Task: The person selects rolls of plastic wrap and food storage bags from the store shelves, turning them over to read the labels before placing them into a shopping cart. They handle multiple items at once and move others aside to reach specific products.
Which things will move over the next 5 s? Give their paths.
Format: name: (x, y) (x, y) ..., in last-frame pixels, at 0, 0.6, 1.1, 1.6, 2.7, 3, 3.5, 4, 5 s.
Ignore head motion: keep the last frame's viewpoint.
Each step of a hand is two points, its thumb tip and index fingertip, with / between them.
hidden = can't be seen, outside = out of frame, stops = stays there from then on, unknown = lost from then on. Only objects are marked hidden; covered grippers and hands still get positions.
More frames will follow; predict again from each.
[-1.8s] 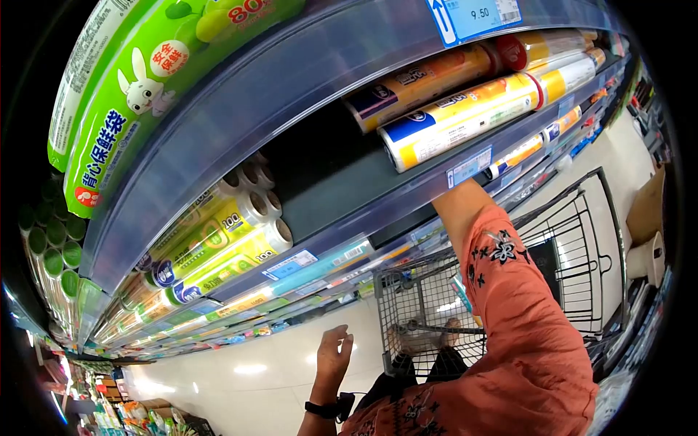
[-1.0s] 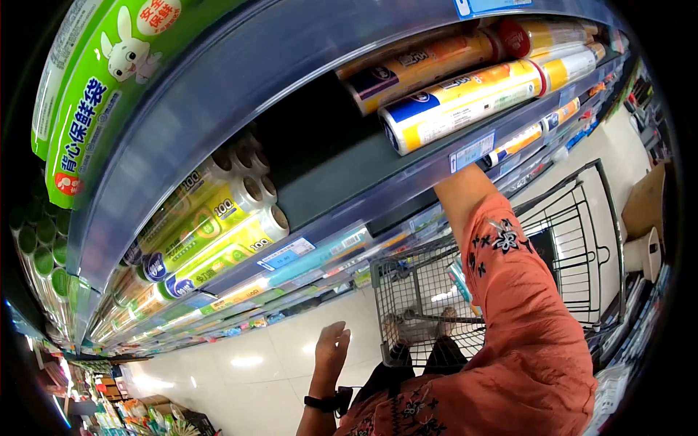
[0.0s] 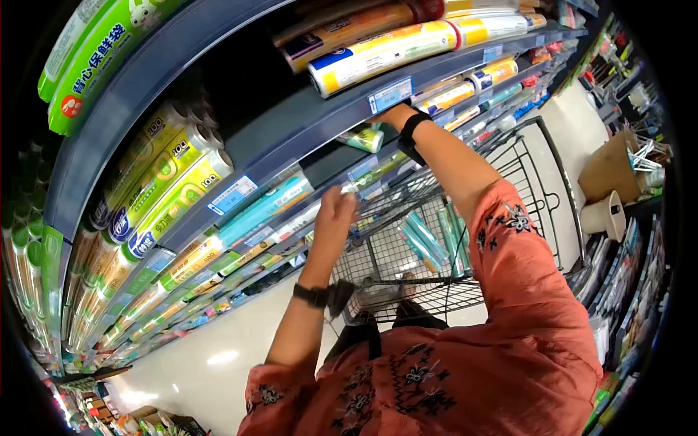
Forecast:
bunch of green bag rolls: (362, 138) (360, 151) (467, 222) (469, 233) (459, 232) stops
bunch of light blue bag rolls: (423, 242) (423, 242) (423, 242) (423, 242) (423, 241) (435, 245) (435, 254) stops
left hand: (350, 196)/(343, 188) (374, 165)/(384, 177) (489, 273)/(483, 267) (483, 257)/(477, 262) (420, 216)/(408, 207) (437, 219)/(429, 211) (404, 219)/(392, 208) (243, 229)/(266, 226) (234, 222)/(271, 214)
right hand: (347, 106)/(352, 86) (377, 141)/(378, 139) (506, 259)/(499, 255) (486, 244)/(491, 249) (464, 243)/(464, 247) (469, 227)/(466, 228) (440, 212)/(430, 211) (301, 122)/(297, 123) (276, 138)/(285, 129)

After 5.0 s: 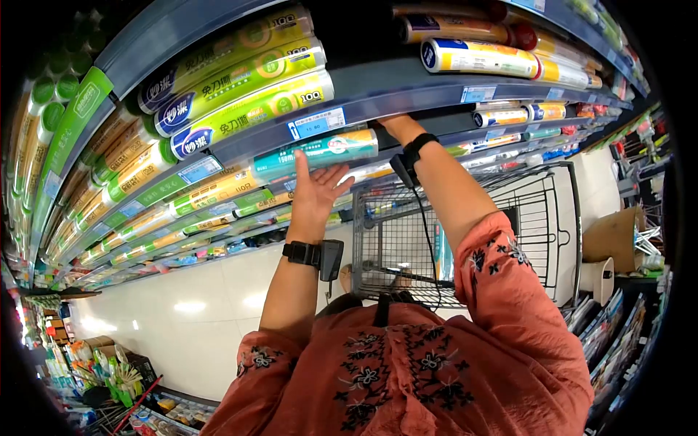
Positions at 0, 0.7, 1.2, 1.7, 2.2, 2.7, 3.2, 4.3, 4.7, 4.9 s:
bunch of teal and orange bag rolls: (316, 153) (316, 164) (316, 168) (331, 177) (343, 204) (438, 241) (456, 237) (458, 240) (455, 248) (455, 248)
left hand: (298, 153)/(327, 161) (294, 158)/(326, 154) (294, 168)/(326, 159) (299, 185)/(324, 174) (324, 202)/(342, 194) (436, 240)/(433, 244) (455, 233)/(450, 242) (470, 248)/(462, 245) (421, 166)/(417, 161) (335, 114)/(326, 105)
right hand: (359, 92)/(364, 87) (360, 104)/(358, 108) (368, 102)/(369, 118) (384, 142)/(376, 153) (388, 212)/(379, 182) (471, 265)/(458, 247) (470, 240)/(468, 245) (469, 247)/(473, 243) (458, 161)/(455, 158) (398, 140)/(405, 116)

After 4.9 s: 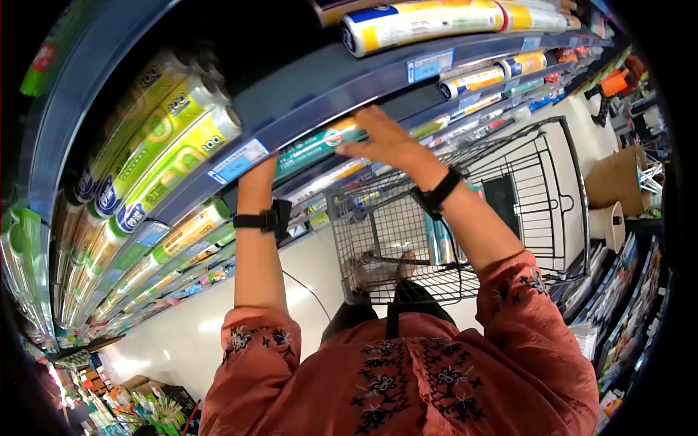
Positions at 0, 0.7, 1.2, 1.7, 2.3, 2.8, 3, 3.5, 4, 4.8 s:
teal and orange bag roll: (318, 145) (322, 152) (460, 199) (483, 209) hidden hidden hidden hidden (507, 233) hidden
bunch of teal and orange bag rolls: hidden hidden (284, 145) (285, 151) (276, 163) (282, 162) (279, 164) (276, 191) (365, 222) (507, 221)
left hand: (275, 129)/(265, 120) (260, 119)/(250, 111) (265, 117)/(255, 106) (270, 112)/(258, 99) (268, 192)/(269, 191) (248, 168)/(265, 175) (247, 165)/(264, 168) (243, 180)/(266, 175) (334, 244)/(342, 230) (501, 214)/(497, 215)
right hand: (348, 143)/(352, 111) (357, 163)/(355, 133) (486, 226)/(489, 217) (485, 217)/(493, 227) (396, 134)/(395, 135) (298, 86)/(305, 83) (298, 87)/(303, 87) (286, 162)/(294, 157) (396, 258)/(380, 251) (519, 235)/(509, 247)

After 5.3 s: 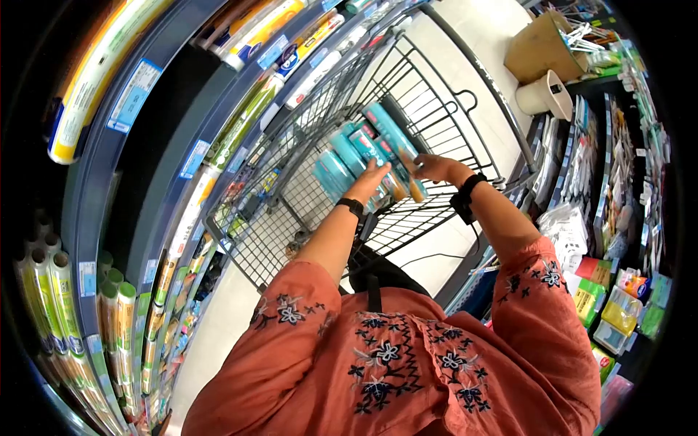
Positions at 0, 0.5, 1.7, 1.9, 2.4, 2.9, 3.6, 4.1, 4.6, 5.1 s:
bunch of teal and orange bag rolls: hidden hidden hidden hidden hidden (134, 226) (134, 229) (134, 225) (139, 227) (136, 255)
left hand: (391, 163)/(374, 160) (245, 207)/(245, 199) (95, 200)/(92, 198) (94, 200)/(92, 198) (101, 236)/(104, 228) (114, 245)/(119, 240) (109, 241)/(121, 239) (104, 243)/(118, 239) (106, 250)/(111, 237) (91, 282)/(99, 257)
right hand: (412, 177)/(416, 165) (320, 192)/(328, 189) (149, 190)/(156, 175) (150, 190)/(158, 176) (111, 159)/(118, 142) (113, 139)/(122, 125) (117, 128)/(126, 123) (118, 139)/(126, 136) (114, 149)/(123, 148) (108, 224)/(122, 224)

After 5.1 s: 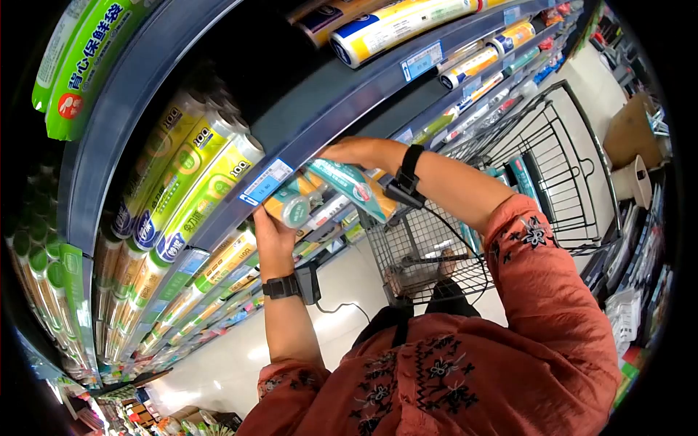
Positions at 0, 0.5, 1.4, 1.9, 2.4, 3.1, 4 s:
bunch of teal and orange bag rolls: (322, 193) (325, 188) (308, 204) (396, 220) (492, 211) (506, 209) (496, 209)
left hand: (251, 193)/(270, 177) (257, 187)/(271, 179) (260, 201)/(273, 187) (381, 247)/(370, 224) (498, 222)/(486, 205) (518, 222)/(495, 216) (501, 218)/(485, 218)
right hand: (309, 150)/(309, 161) (330, 137)/(334, 152) (296, 149)/(288, 163) (431, 219)/(413, 194) (518, 199)/(509, 194) (514, 212)/(524, 199) (519, 212)/(525, 201)

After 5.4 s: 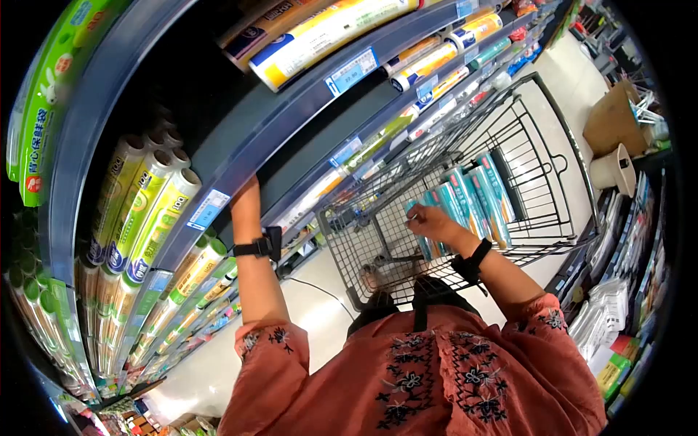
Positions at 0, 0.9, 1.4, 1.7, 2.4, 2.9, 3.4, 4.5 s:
bunch of teal and orange bag rolls: hidden hidden hidden (256, 193) (264, 215) (273, 238) (465, 232) (493, 206)
left hand: (250, 163)/(237, 156) (228, 163)/(220, 159) (229, 161)/(222, 156) (236, 175)/(229, 168) (235, 204)/(231, 211) (257, 256)/(245, 237) (439, 245)/(440, 236) (494, 234)/(480, 220)
right hand: (407, 225)/(411, 219) (391, 239)/(394, 237) (381, 233)/(384, 234) (324, 192)/(330, 183) (237, 208)/(254, 198) (294, 265)/(303, 259) (492, 247)/(487, 242) (510, 217)/(522, 212)

